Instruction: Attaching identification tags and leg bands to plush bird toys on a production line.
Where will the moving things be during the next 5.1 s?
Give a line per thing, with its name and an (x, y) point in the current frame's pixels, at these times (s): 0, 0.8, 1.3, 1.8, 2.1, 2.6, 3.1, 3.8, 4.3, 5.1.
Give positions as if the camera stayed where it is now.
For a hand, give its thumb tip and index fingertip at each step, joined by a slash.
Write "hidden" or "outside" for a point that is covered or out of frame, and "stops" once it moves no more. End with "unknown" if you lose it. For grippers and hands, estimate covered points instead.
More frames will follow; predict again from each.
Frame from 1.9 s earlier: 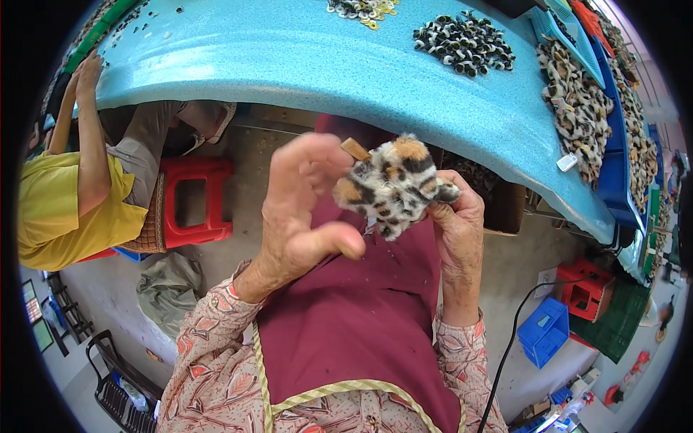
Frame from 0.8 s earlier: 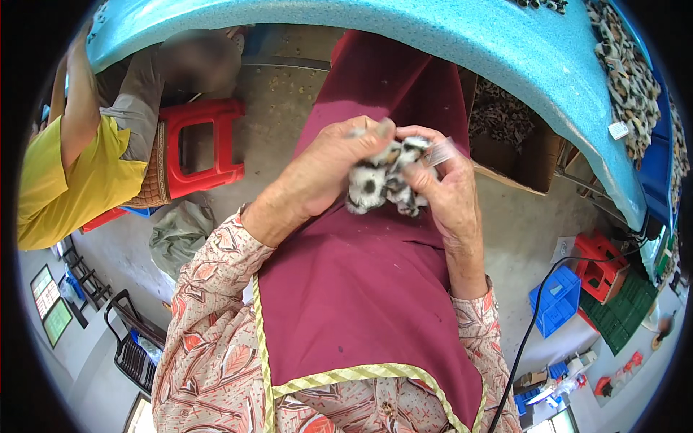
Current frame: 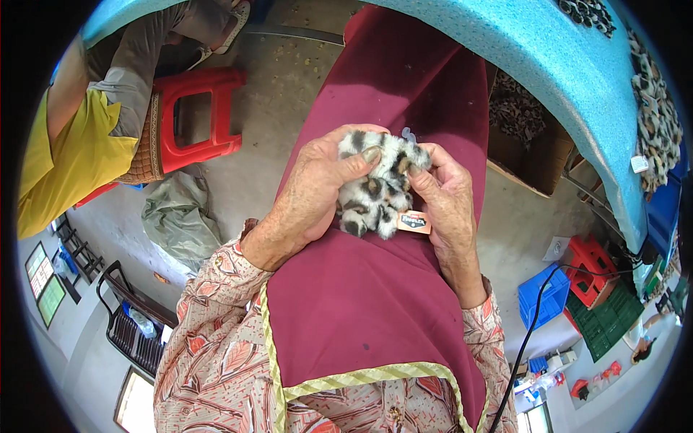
spotted plush toy: (377, 182) (374, 225) (381, 180) (379, 169) (374, 175) (373, 182) (378, 174) (386, 185) (394, 190) (402, 223)
black plastic toy eye: hidden hidden hidden hidden hidden (587, 35) (630, 98) (406, 187) hidden hidden
left hand: (379, 151)/(386, 132) (352, 226)/(373, 199) (380, 165)/(389, 153) (380, 155)/(390, 144) (377, 162)/(388, 149) (376, 166)/(389, 156) (377, 151)/(390, 150) (387, 172)/(393, 165) (379, 197)/(401, 182) (390, 239)/(398, 220)
right hand: (408, 163)/(403, 152) (406, 204)/(409, 193) unknown

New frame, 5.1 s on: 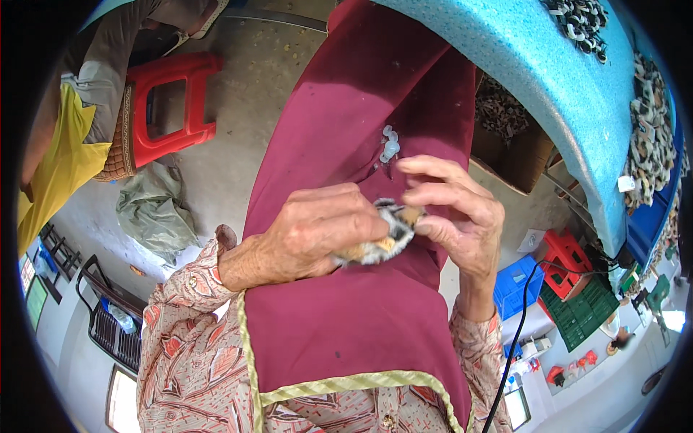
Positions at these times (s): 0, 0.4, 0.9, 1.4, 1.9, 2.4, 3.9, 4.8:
spotted plush toy: (384, 233) (343, 276) (345, 275) (355, 261) (354, 264) (352, 264) (357, 218) (357, 215)
translucent plastic washer: hidden hidden hidden hidden (388, 135) (342, 227) hidden hidden
left hand: (371, 247)/(380, 230) (334, 295)/(334, 275) (342, 272)/(323, 251) (340, 248)/(359, 239) (349, 275)/(355, 254) (339, 265)/(351, 247) (353, 224)/(363, 204) (372, 228)/(373, 197)
right hand: (410, 223)/(411, 198) (364, 307)/(367, 294) (359, 264)/(360, 255) (418, 152)/(416, 145) (403, 134)/(396, 125) (356, 232)/(341, 216) (374, 203)/(393, 201) (396, 182)/(391, 196)

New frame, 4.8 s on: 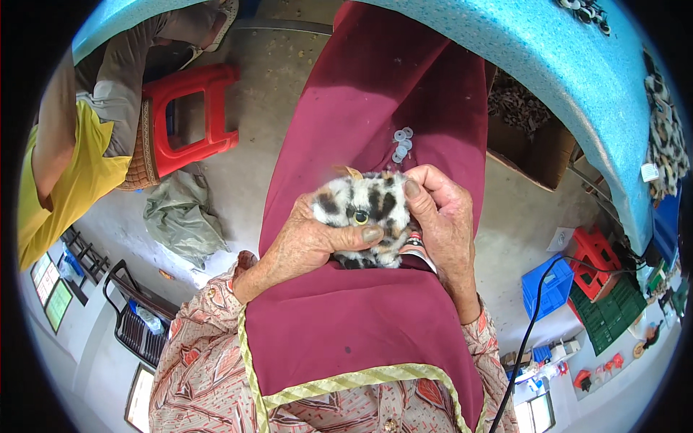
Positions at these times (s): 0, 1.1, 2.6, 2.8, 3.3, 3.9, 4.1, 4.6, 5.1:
spotted plush toy: (365, 216) (362, 194) (380, 205) (383, 217) (363, 231) (331, 247) (345, 248) (345, 252) (358, 249)
black plastic toy eye: (361, 216) (348, 190) hidden hidden hidden hidden hidden hidden hidden
black plastic toy eye: hidden (579, 24) (392, 222) (386, 237) hidden hidden hidden hidden hidden
translucent plastic washer: hidden hidden hidden hidden hidden hidden hidden (415, 130) (406, 170)
left hand: (379, 229)/(381, 197) (369, 202)/(372, 170) (387, 238)/(384, 196) (387, 257)/(389, 214) (371, 240)/(367, 199) (345, 257)/(334, 217) (348, 247)/(350, 231) (347, 256)/(353, 239) (364, 259)/(371, 236)
right hand: (403, 180)/(400, 195) (583, 37)/(594, 34) (402, 220)/(401, 214) (431, 209)/(427, 197) (385, 231)/(398, 226) (368, 258)/(382, 254) (400, 195)/(402, 194) (429, 125)/(428, 115) (413, 175)/(410, 164)

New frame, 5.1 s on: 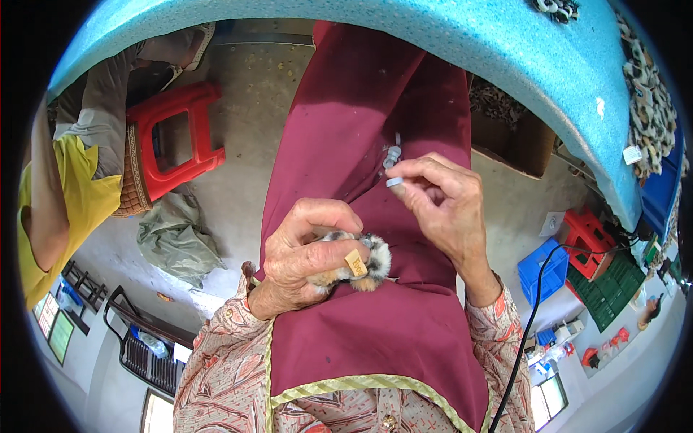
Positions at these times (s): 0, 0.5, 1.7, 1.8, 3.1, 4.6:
spotted plush toy: (357, 261) (354, 263) (348, 243) (353, 232) (372, 231) (368, 211)
black plastic toy eye: hidden hidden hidden hidden (396, 227) (387, 214)
translucent plastic washer: (394, 181) (366, 234) hidden hidden hidden hidden
left hand: (363, 270)/(368, 248) (354, 271)/(362, 250) (358, 234)/(349, 212) (363, 239)/(361, 207) (349, 203)/(379, 197) (350, 189)/(366, 192)
right hand: (401, 185)/(397, 175) (378, 237)/(365, 227) (370, 239)/(385, 225) (384, 219)/(403, 210) (406, 198)/(397, 198) (605, 76)/(603, 65)

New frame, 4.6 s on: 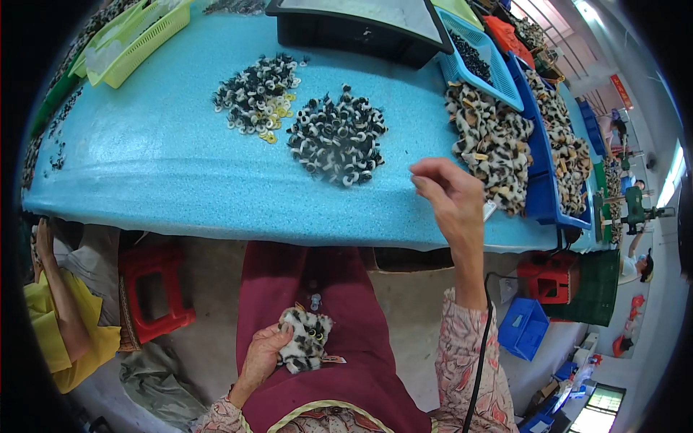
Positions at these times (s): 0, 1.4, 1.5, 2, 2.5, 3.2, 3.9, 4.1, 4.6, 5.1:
spotted plush toy: (304, 338) (274, 314) (277, 313) (287, 325) (295, 318) (297, 356) (288, 378) (305, 377) stops
black plastic toy eye: hidden (382, 252) (342, 294) (298, 327) hidden hidden hidden hidden hidden hidden
translucent plastic washer: (313, 285) (313, 285) (313, 285) (313, 285) (313, 285) (313, 285) (313, 285) (313, 285) (291, 324) (295, 359)
left hand: (287, 325)/(301, 326) (259, 298)/(275, 298) (264, 301)/(279, 297) (278, 310)/(291, 313) (297, 337)/(289, 314) (292, 372)/(294, 359) (281, 368)/(278, 366) (300, 372)/(297, 366) (298, 385)/(299, 375) (295, 379)/(297, 367)
right hand: (420, 178)/(417, 170) (379, 257)/(381, 241) (343, 299)/(339, 286) (303, 329)/(299, 319) (304, 327)/(305, 319) (313, 343)/(291, 335) (319, 386)/(309, 377) (324, 287)/(318, 280) (295, 323)/(288, 317) (299, 356)/(294, 353)

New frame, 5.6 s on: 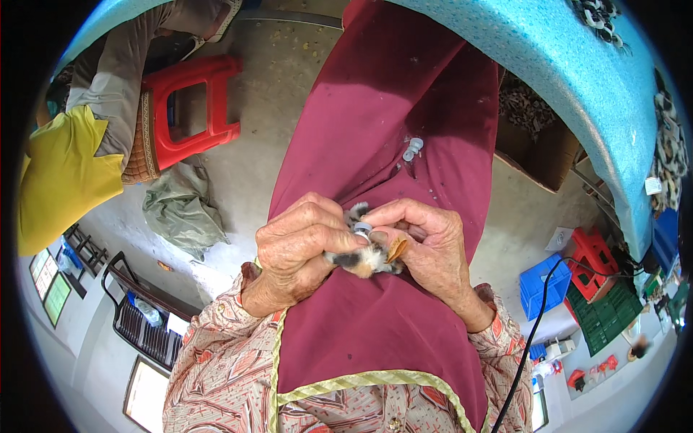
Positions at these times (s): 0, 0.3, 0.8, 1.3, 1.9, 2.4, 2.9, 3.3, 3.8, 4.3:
spotted plush toy: (366, 251) (369, 249) (371, 249) (369, 249) (367, 252) (363, 263) (356, 248) (363, 228) (369, 225) (366, 236)
left hand: (349, 249)/(359, 239) (354, 245)/(361, 236) (352, 244)/(364, 238) (355, 242)/(364, 238) (376, 261)/(368, 221) (379, 273)/(378, 237) (365, 257)/(357, 220) (367, 229)/(368, 209) (362, 225)/(363, 213) (358, 238)/(364, 220)
right hand: (374, 232)/(366, 222) (375, 226)/(367, 219) (376, 220)/(363, 219) (374, 228)/(365, 223) (381, 239)/(387, 231) (377, 263)/(393, 246) (364, 226)/(365, 216) (373, 210)/(362, 197) (372, 196)/(363, 198) (622, 120)/(606, 116)

